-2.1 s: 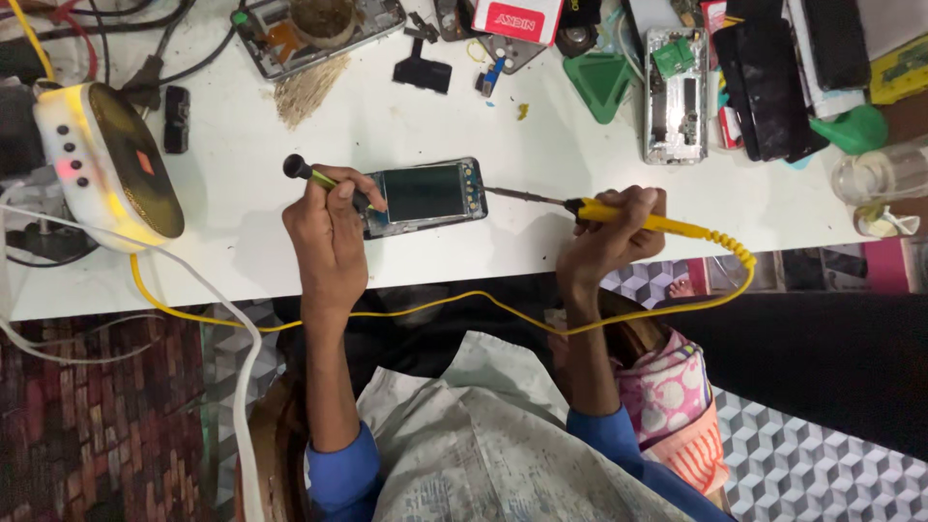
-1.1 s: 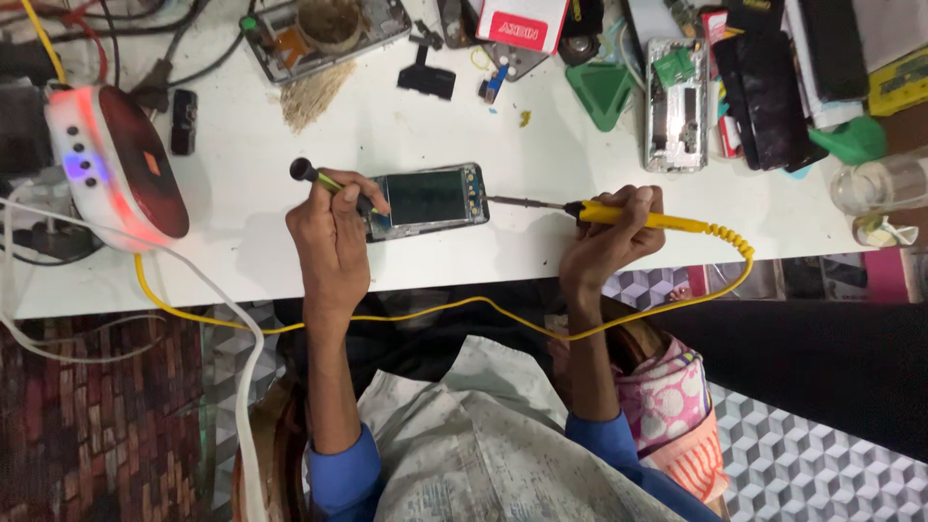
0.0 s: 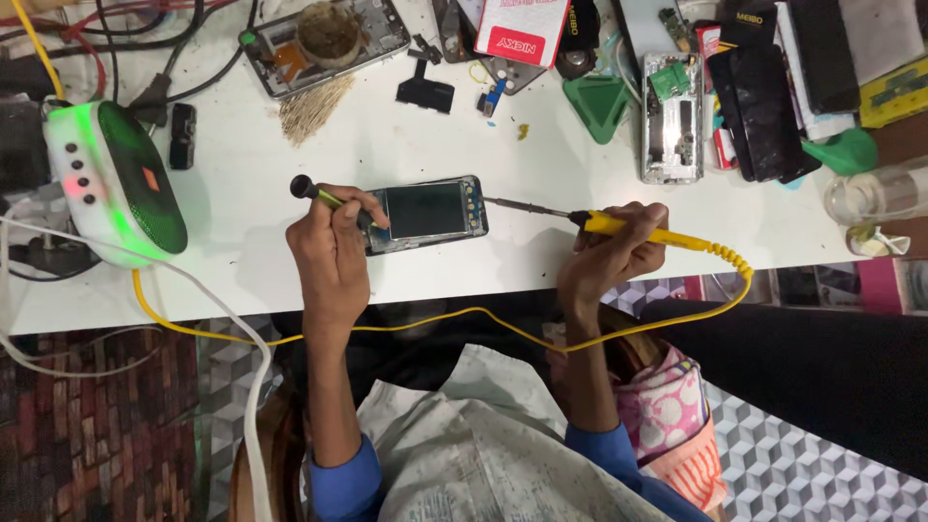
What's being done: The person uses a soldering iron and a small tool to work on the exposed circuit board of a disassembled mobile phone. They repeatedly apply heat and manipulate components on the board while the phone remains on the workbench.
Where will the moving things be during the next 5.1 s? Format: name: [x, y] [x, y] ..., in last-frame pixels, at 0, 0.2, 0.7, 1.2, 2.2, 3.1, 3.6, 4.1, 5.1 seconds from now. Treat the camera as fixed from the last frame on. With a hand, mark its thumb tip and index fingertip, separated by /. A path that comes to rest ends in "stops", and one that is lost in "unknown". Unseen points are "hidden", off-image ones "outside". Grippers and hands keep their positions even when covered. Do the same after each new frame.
yellow soldering iron: [603, 223] [597, 221] [592, 220] [594, 224] [589, 237] [602, 230] stops
right hand: [659, 212]/[612, 223] [650, 205]/[610, 217] [639, 201]/[603, 219] [640, 206]/[605, 221] [634, 214]/[607, 233] [662, 222]/[621, 227] [660, 214]/[618, 227] [656, 214]/[619, 226] [660, 217]/[627, 235]

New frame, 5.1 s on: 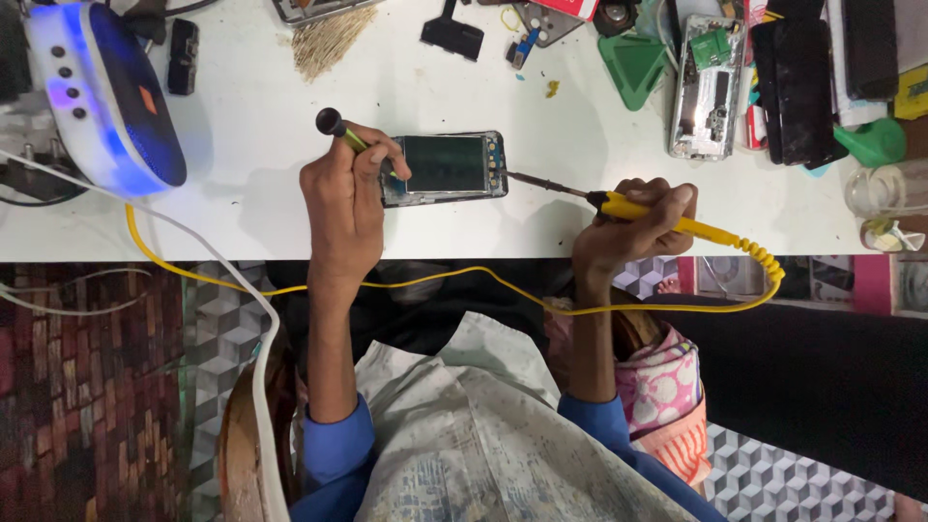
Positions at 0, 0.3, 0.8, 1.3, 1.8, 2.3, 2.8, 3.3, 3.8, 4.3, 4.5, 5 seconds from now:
yellow soldering iron: [624, 206] [627, 199] [636, 207] [632, 207] [634, 200] [629, 214] [626, 194] [626, 194] [637, 164] [630, 171] [632, 170] [623, 172]
right hand: [691, 188]/[650, 206] [693, 188]/[644, 200] [705, 188]/[664, 204] [701, 189]/[659, 207] [695, 190]/[645, 195] [673, 194]/[637, 216] [668, 172]/[657, 193] [666, 174]/[658, 189] [685, 151]/[667, 176] [676, 156]/[660, 181] [676, 159]/[660, 179] [662, 152]/[644, 164]

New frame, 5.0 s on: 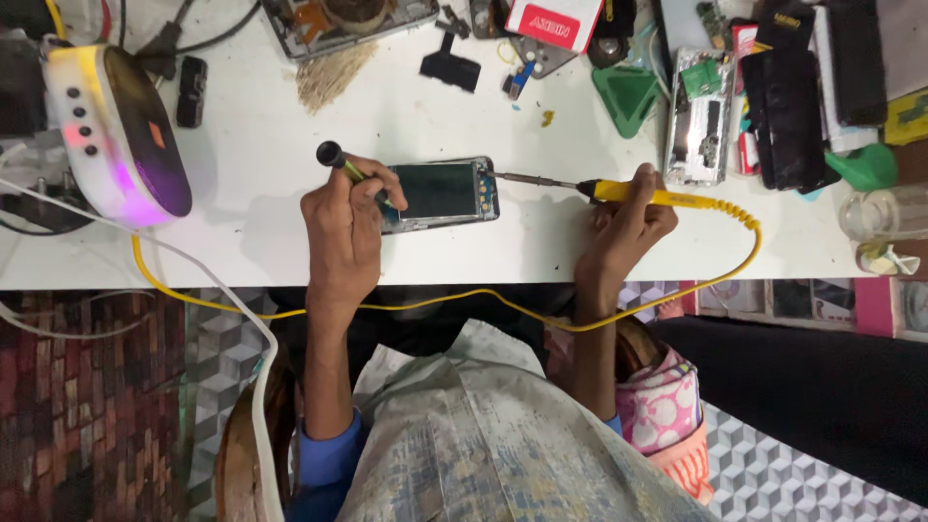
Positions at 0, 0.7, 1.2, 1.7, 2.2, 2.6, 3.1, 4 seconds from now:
yellow soldering iron: [613, 191] [614, 190] [606, 191] [606, 189] [604, 185] [623, 189] [610, 238] [591, 267]
green and black screwdriver: [352, 173] [354, 167] [344, 163] [336, 164] [359, 176] [335, 173] [354, 162] [365, 166]
right hand: [650, 172]/[634, 183] [650, 164]/[622, 201] [644, 169]/[621, 195] [644, 162]/[622, 189] [641, 160]/[618, 186] [672, 172]/[633, 188] [669, 227]/[640, 235] [649, 280]/[625, 260]

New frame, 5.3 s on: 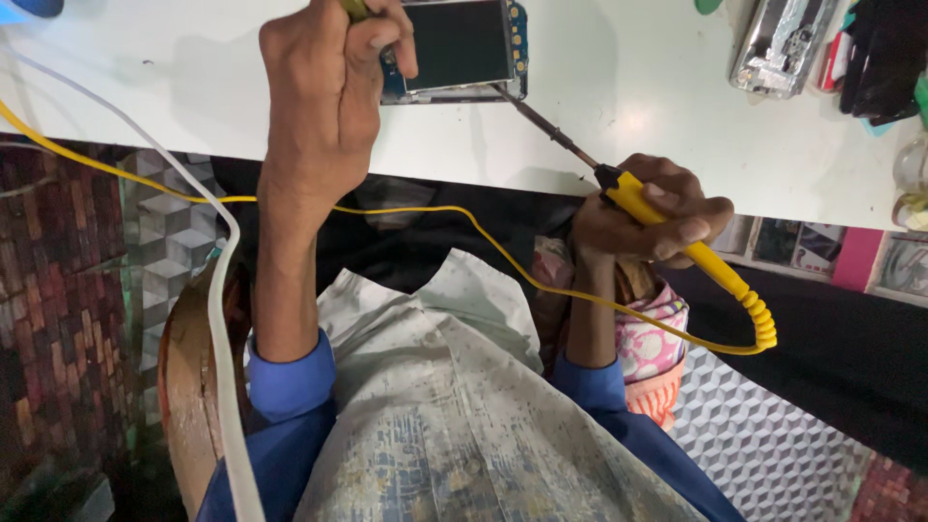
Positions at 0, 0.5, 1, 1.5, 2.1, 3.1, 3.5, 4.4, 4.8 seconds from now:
yellow soldering iron: [635, 197] [613, 190] [669, 181] [629, 163] [642, 131] [606, 165] [600, 160] [653, 138] [663, 137]
green and black screwdriver: [357, 12] [363, 14] [349, 3] outside hidden hidden hidden [337, 46] outside
blue circuit board with screen: [455, 43] [456, 37] [456, 40] [468, 45] outside outside outside [465, 12] [458, 12]
left hand: [382, 14]/[395, 31] [386, 16]/[395, 31] [328, 7]/outside outside/[421, 3] outside unknown
right hand: [715, 238]/[680, 195] [676, 209]/[665, 189] [709, 170]/[729, 161] [706, 167]/[656, 161] [716, 131]/[661, 124] [680, 159]/[637, 161] [676, 152]/[625, 157] [736, 140]/[676, 139] [748, 142]/[683, 142]

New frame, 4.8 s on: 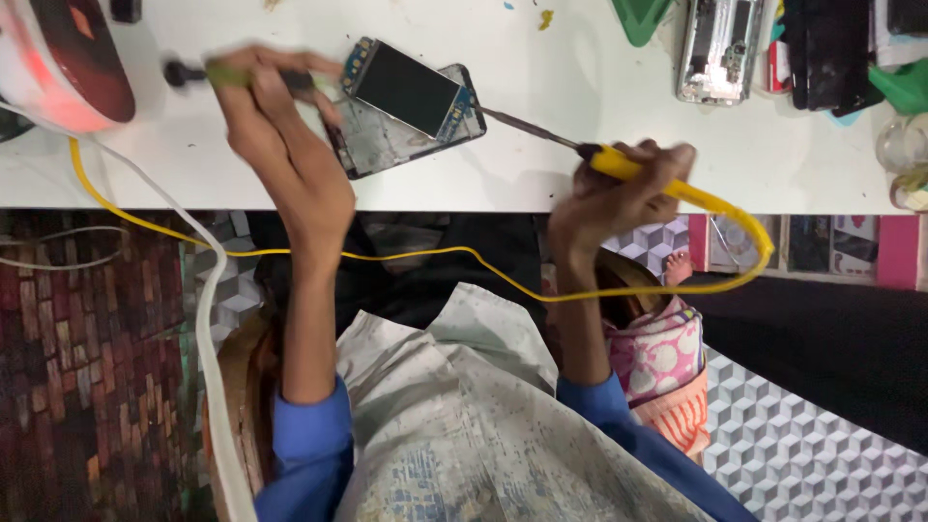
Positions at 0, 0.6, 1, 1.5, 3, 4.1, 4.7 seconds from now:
yellow soldering iron: [615, 162] [604, 170] [611, 167] [614, 158] [633, 152] outside outside
green and black screwdriver: [239, 75] [309, 27] [293, 41] [278, 158] [266, 93] [280, 80] [281, 87]
blue circuit board with screen: [407, 88] [417, 89] [417, 102] [414, 122] [409, 113] [416, 101] [416, 101]
black-edged metal phone frame: [406, 122] [414, 124] [414, 124] [405, 119] [407, 110] [414, 101] [414, 101]
left hand: [269, 79]/[299, 78] [289, 7]/[315, 7] [272, 15]/[308, 42] [301, 155]/[325, 157] [297, 91]/[326, 96] [308, 79]/[322, 81] [315, 86]/[328, 87]
right hand: [688, 158]/[637, 165] [671, 160]/[625, 170] [671, 155]/[628, 163] [677, 149]/[627, 157] [704, 136]/[650, 150] outside outside

